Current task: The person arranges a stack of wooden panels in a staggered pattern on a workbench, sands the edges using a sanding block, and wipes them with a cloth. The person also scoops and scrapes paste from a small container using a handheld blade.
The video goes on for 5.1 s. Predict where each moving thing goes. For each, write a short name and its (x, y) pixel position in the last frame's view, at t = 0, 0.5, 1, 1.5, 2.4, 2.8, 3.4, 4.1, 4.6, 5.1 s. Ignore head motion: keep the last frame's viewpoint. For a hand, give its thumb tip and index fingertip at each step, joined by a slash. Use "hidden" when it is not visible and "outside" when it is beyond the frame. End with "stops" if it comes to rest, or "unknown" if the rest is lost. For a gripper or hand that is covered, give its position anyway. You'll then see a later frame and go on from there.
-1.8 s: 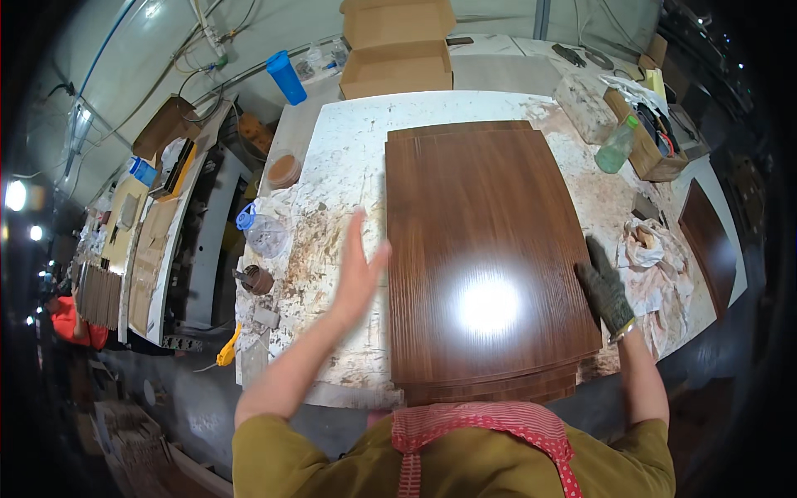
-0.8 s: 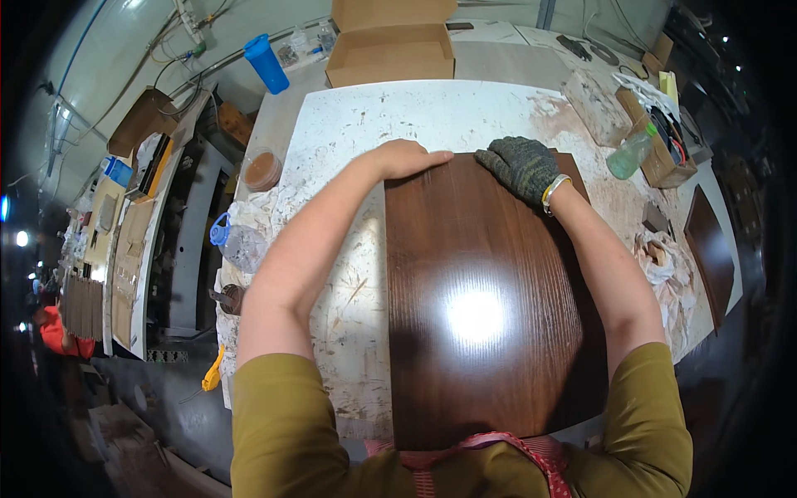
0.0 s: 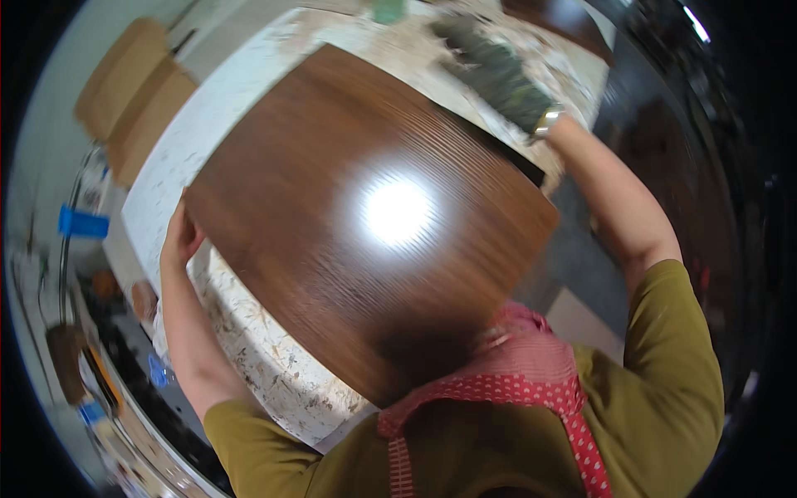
stack of brown wooden panels: (367, 224) (341, 221) (330, 222) (381, 211) (364, 218) (373, 213) (384, 237) (389, 237) (370, 225) (367, 196)
left hand: (182, 189)/(206, 191) (202, 206)/(215, 204) (191, 206)/(198, 205) (536, 257)/(545, 183) (522, 175)/(517, 169) (521, 215)/(521, 191) (421, 405)/(415, 417) (399, 375)/(398, 383) (439, 367)/(395, 372) (180, 227)/(201, 218)
right hand: (436, 62)/(437, 35) (510, 273)/(505, 279) (521, 270)/(524, 264) (547, 223)/(536, 203) (513, 193)/(497, 180) (499, 96)/(493, 72) (502, 108)/(492, 84) (509, 142)/(482, 123) (524, 156)/(494, 129) (519, 268)/(517, 268)

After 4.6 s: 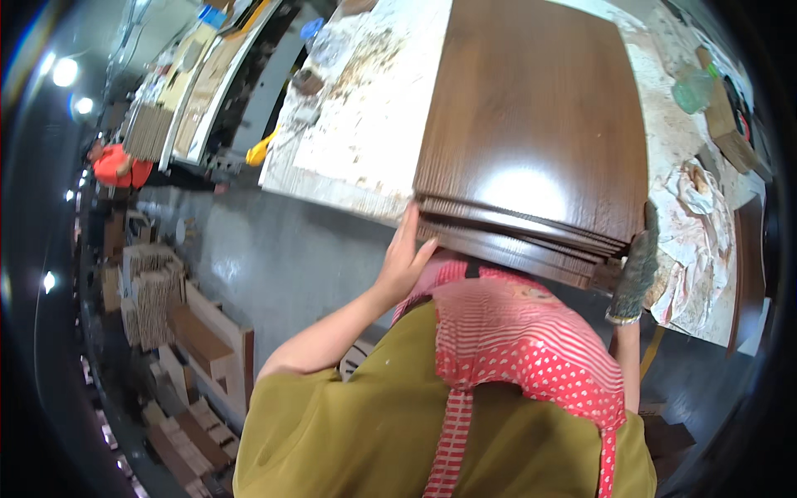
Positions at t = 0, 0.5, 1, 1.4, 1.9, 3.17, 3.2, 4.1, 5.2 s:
stack of brown wooden panels: (529, 137) (547, 136) (529, 140) (525, 135) (539, 132) (556, 156) (556, 156) (511, 152) (517, 156)
left hand: (431, 242)/(413, 205) (443, 2)/(457, 17) (461, 23)/(467, 30) (455, 19)/(463, 28) (407, 51)/(421, 60) (472, 36)/(483, 58) (472, 36)/(482, 59) (363, 101)/(385, 113) (375, 195)/(366, 180)
right hand: (644, 233)/(649, 206) (542, 296)/(540, 296) (530, 282)/(522, 291) (540, 273)/(533, 280) (612, 265)/(614, 268) (658, 221)/(658, 228) (657, 219)/(657, 226) (658, 193)/(644, 183) (698, 161)/(710, 161)

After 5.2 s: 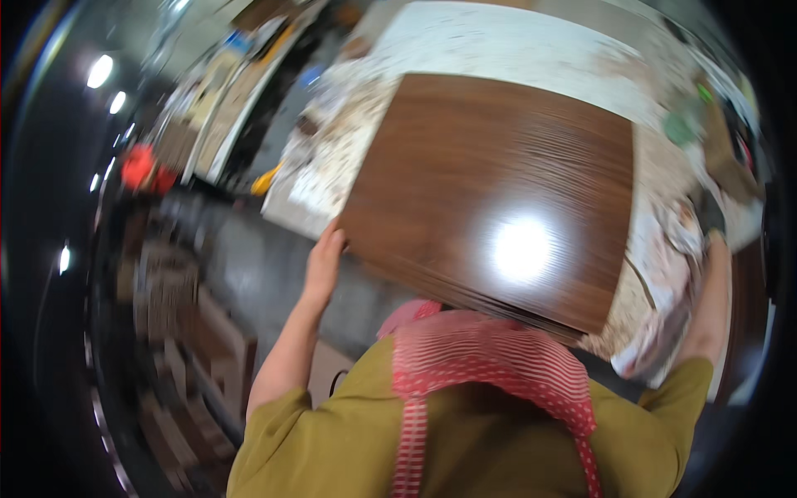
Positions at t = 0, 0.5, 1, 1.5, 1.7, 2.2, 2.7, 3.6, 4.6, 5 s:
stack of brown wooden panels: (492, 199) (508, 189) (508, 189) (497, 176) (493, 175) (517, 169) (528, 168) hidden (499, 197) (348, 194)
gray sanding block: (697, 197) (692, 83) (307, 196) (352, 224) (345, 250) (363, 245) (357, 242) (364, 245) (340, 258) (471, 188)
left hand: (339, 234)/(338, 220) (374, 183)/(362, 146) (299, 215)/(284, 183) (339, 246)/(317, 224) (340, 256)/(322, 230) (356, 265)/(343, 242) (360, 267)/(331, 243) (376, 278)/(358, 255) (338, 279)/(319, 252) (361, 242)/(365, 149)
right hand: (692, 195)/(708, 194) (676, 115)/(691, 80) (376, 249)/(357, 170) (408, 257)/(388, 211) (408, 254)/(386, 211) (447, 100)/(454, 69) (471, 97)/(478, 68) unknown

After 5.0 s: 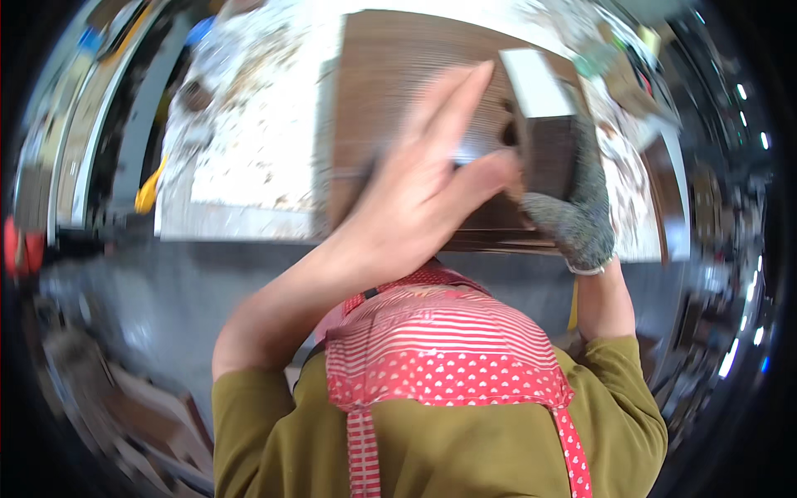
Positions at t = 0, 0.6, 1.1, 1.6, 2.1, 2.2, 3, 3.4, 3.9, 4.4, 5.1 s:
stack of brown wooden panels: (448, 124) (463, 142) (469, 147) (477, 139) (465, 135) (465, 135) (461, 133) (457, 132) (461, 125) (499, 130) (456, 121)
gray sanding block: (542, 118) (561, 267) (579, 249) (586, 237) (611, 110) (603, 116) stops
left hand: (506, 186)/(473, 64) (283, 206)/(288, 196) (275, 200)/(280, 182) (312, 221)/(289, 192) (315, 234)/(292, 206) (311, 232)/(300, 205) (333, 199)/(314, 172) (332, 180)/(315, 162) (327, 202)/(321, 175) (172, 374)/(168, 359) (350, 176)/(330, 146)
right hand: (522, 205)/(553, 110) (556, 273)/(587, 252) (560, 268)/(591, 257) (590, 253)/(583, 242) (604, 119)/(617, 102) (603, 129)/(612, 107) (579, 215)/(600, 182) (583, 200)/(598, 178) (603, 184)/(603, 168) (619, 174)/(610, 163) (597, 189)/(600, 169)

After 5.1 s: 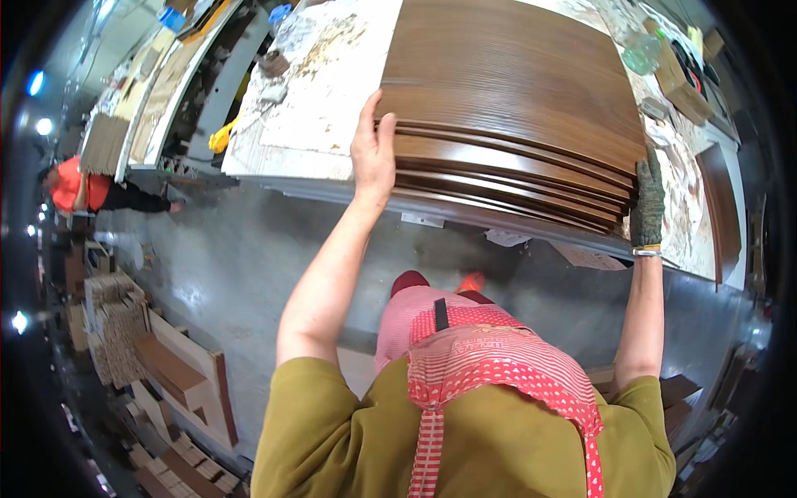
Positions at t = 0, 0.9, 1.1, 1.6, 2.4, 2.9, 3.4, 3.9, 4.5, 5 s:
stack of brown wooden panels: (511, 106) (499, 114) (497, 113) (496, 115) (499, 114) (498, 121) (495, 128) (495, 129) (488, 124) (493, 130)
left hand: (390, 116)/(377, 94) (360, 125)/(358, 105) (359, 111)/(354, 94) (359, 98)/(357, 87) (386, 146)/(370, 122) (380, 153)/(364, 131) (376, 161)/(360, 138) (385, 160)/(366, 143) (373, 146)/(360, 131) (387, 129)/(380, 115)
right hand: (641, 168)/(644, 150) (617, 193)/(641, 164) (618, 192)/(635, 163) (622, 185)/(637, 160) (618, 203)/(630, 185) (616, 202)/(627, 193) (606, 216)/(624, 198) (606, 217)/(617, 203) (605, 209)/(614, 203) (604, 225)/(617, 203)

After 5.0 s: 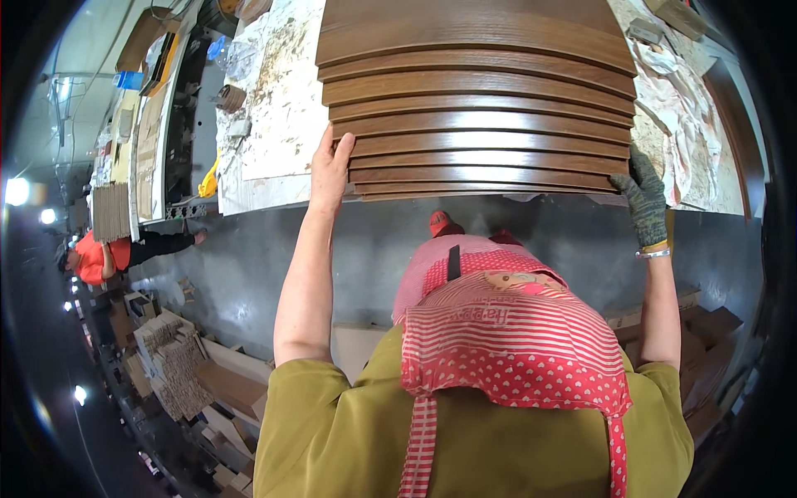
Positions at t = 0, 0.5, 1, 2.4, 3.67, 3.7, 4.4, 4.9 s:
stack of brown wooden panels: (476, 90) (479, 92) (477, 93) (472, 61) (474, 60) (474, 58) (451, 23) (451, 23)
small stained sponge block: (239, 128) (239, 128) (239, 128) (239, 128) (239, 128) (239, 128) (236, 131) (255, 96)
thin scraper blade: hidden hidden hidden hidden (217, 99) (217, 99) (217, 99) (235, 93)
left hand: (351, 134)/(343, 119) (381, 197)/(346, 153) (379, 193)/(343, 157) (309, 43)/(324, 37) (314, 82)/(325, 78) (308, 92)/(318, 90) (192, 128)/(195, 125) (230, 88)/(229, 91)
right hand: (615, 176)/(626, 147) (615, 190)/(629, 160) (609, 177)/(625, 157) (612, 43)/(616, 28) (620, 118)/(610, 92) (620, 119)/(610, 93) (236, 128)/(236, 108) (254, 87)/(250, 98)

